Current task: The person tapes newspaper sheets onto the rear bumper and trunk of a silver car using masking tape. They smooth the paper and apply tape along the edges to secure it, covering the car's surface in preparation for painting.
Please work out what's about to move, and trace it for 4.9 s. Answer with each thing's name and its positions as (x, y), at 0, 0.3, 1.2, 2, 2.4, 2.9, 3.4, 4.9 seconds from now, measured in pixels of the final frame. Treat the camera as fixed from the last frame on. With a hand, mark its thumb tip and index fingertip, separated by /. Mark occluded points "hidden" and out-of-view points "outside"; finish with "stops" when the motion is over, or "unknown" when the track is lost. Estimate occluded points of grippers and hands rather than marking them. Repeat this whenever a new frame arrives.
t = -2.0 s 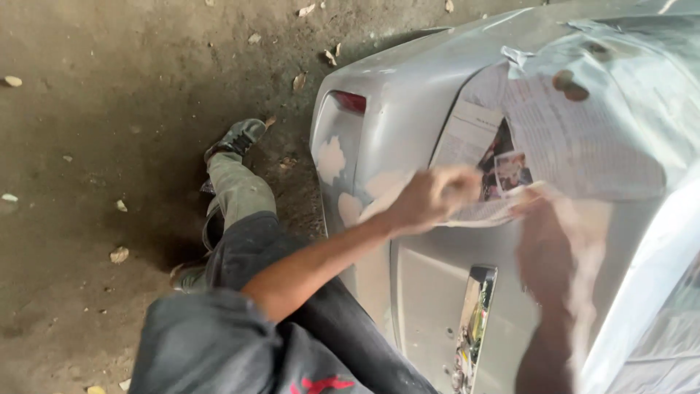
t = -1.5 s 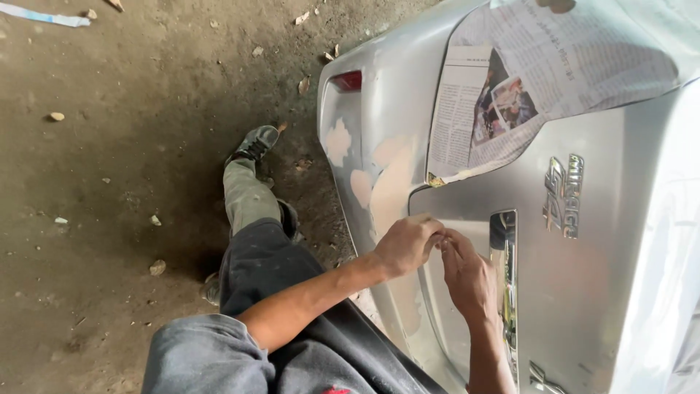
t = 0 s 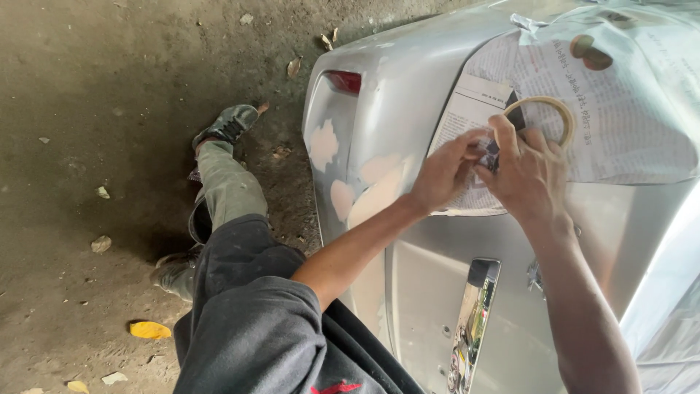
roll of beige masking tape: (536, 126) (537, 127) (539, 124) (585, 295) outside (391, 385) (419, 272) (489, 29)
left hand: (472, 161)/(481, 131) (463, 168)/(468, 148) (483, 148)/(476, 125) (435, 212)/(433, 202) (392, 393)/(388, 371) (405, 380)/(400, 371) (432, 244)/(421, 239) (441, 88)/(434, 104)
right hand: (478, 169)/(495, 118) (479, 172)/(496, 119) (479, 172)/(496, 118) (552, 306)/(571, 294) outside/(402, 380) (378, 373)/(371, 368) (413, 270)/(420, 261) (487, 20)/(444, 48)

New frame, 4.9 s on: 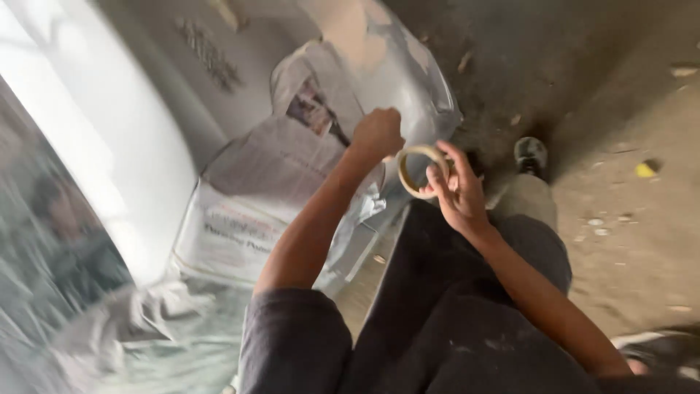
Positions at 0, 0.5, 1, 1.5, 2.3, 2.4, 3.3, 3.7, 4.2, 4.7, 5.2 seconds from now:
roll of beige masking tape: (423, 172) (442, 196) (419, 207) (414, 219) (406, 223) (401, 227) (376, 248) (364, 262) (359, 257) (365, 255) (452, 238)
left hand: (401, 141)/(396, 130) (396, 145)/(387, 145) (380, 146)/(371, 142) (384, 147)/(380, 146) (378, 209)/(392, 179) (375, 211)/(390, 181) (370, 211)/(380, 209) (372, 211)/(378, 204) (350, 233)/(367, 225) (354, 238)/(375, 230) (351, 253)/(359, 240)
right hand: (434, 170)/(440, 142) (448, 178)/(439, 168) (422, 185)/(405, 179) (415, 197)/(400, 180) (409, 202)/(396, 185) (405, 205)/(394, 187) (393, 232)/(381, 212) (377, 248)/(372, 223) (375, 235)/(363, 235) (373, 229)/(363, 230) (449, 239)/(449, 236)

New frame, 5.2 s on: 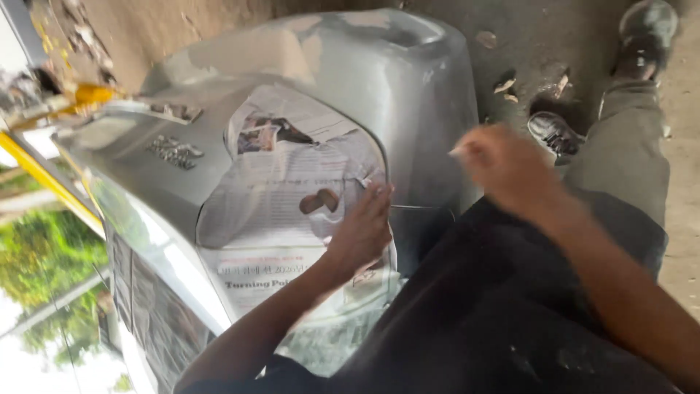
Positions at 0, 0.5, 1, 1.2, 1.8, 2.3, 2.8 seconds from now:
roll of beige masking tape: (480, 153) outside outside outside outside outside outside
left hand: (384, 237)/(387, 219) (404, 223)/(400, 221) (425, 140)/(408, 151) (406, 32)/(411, 67) outside outside outside
right hand: (463, 156)/(468, 152) (592, 10)/(595, 9) outside outside outside outside outside

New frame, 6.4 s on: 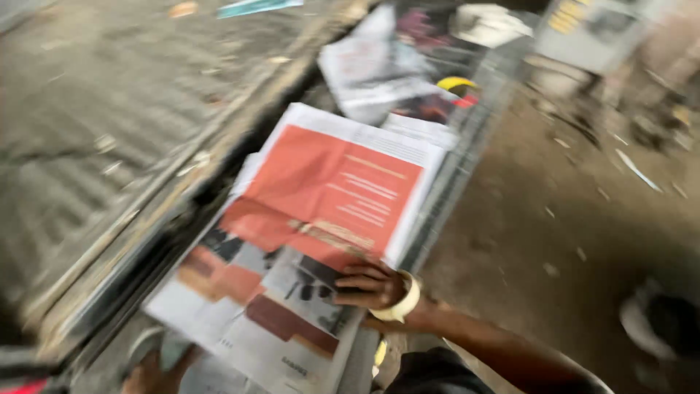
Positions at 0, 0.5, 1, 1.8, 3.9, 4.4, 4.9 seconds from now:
roll of beige masking tape: (399, 298) (373, 283) (621, 348) outside outside outside outside
newspaper sheet with large red advert: (306, 241) (339, 179) (460, 140) outside outside outside outside
right hand: (365, 318)/(337, 296) (343, 294)/(332, 272) (576, 338)/(579, 301) outside outside outside outside

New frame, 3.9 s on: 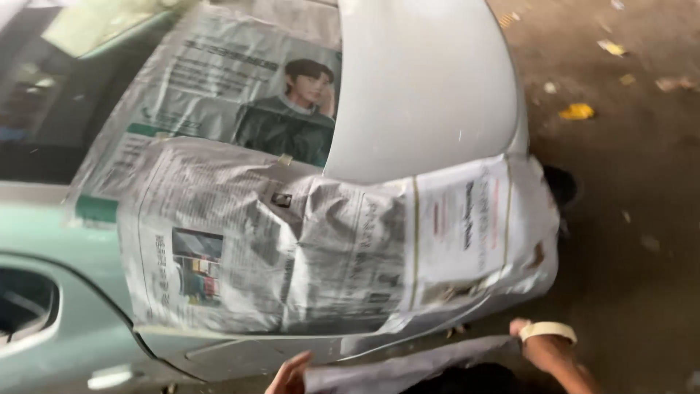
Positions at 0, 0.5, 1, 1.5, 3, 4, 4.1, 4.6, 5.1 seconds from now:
roll of beige masking tape: (548, 332) outside outside (356, 380) (352, 381) (348, 384) (339, 388) (334, 391) (350, 383)
newspaper sheet with large red advert: (407, 366) outside (258, 377) (322, 316) (372, 288) (401, 272) (398, 272) (382, 310) (396, 319)
right hand: (516, 338)/(511, 324) outside outside (349, 352)/(346, 349) (334, 356)/(375, 351) (338, 354)/(373, 357) (331, 357)/(366, 360) (315, 365)/(358, 366) (332, 365)/(366, 357)

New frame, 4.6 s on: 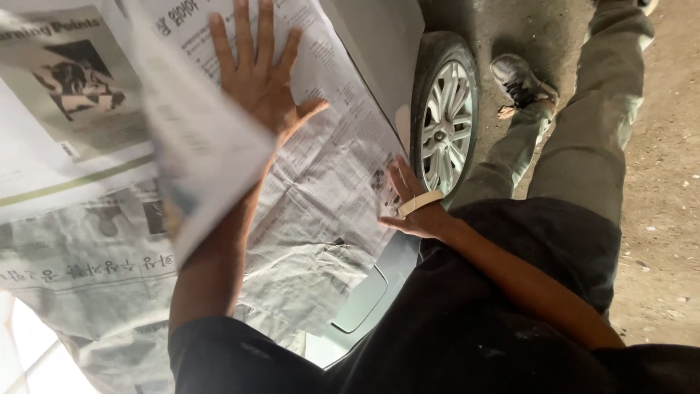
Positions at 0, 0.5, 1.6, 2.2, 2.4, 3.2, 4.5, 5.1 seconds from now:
roll of beige masking tape: (421, 202) (409, 185) (405, 146) (367, 26) (379, 43) (368, 33) (354, 53) (334, 74)
newspaper sheet with large red advert: (279, 164) (287, 143) (190, 130) (218, 150) (224, 152) (224, 154) (225, 157) (211, 168)
left hand: (328, 107)/(293, 33) (323, 113)/(284, 34) (194, 85)/(146, 25) (144, 8)/outside (163, 21)/outside outside (134, 23)/outside (243, 85)/(204, 19)
right hand: (383, 226)/(393, 168) (369, 219)/(386, 151) (367, 183)/(388, 166) (311, 42)/(310, 40) (327, 54)/(323, 52) (314, 30)/(316, 46) (301, 49)/(308, 41) (272, 59)/(263, 28)

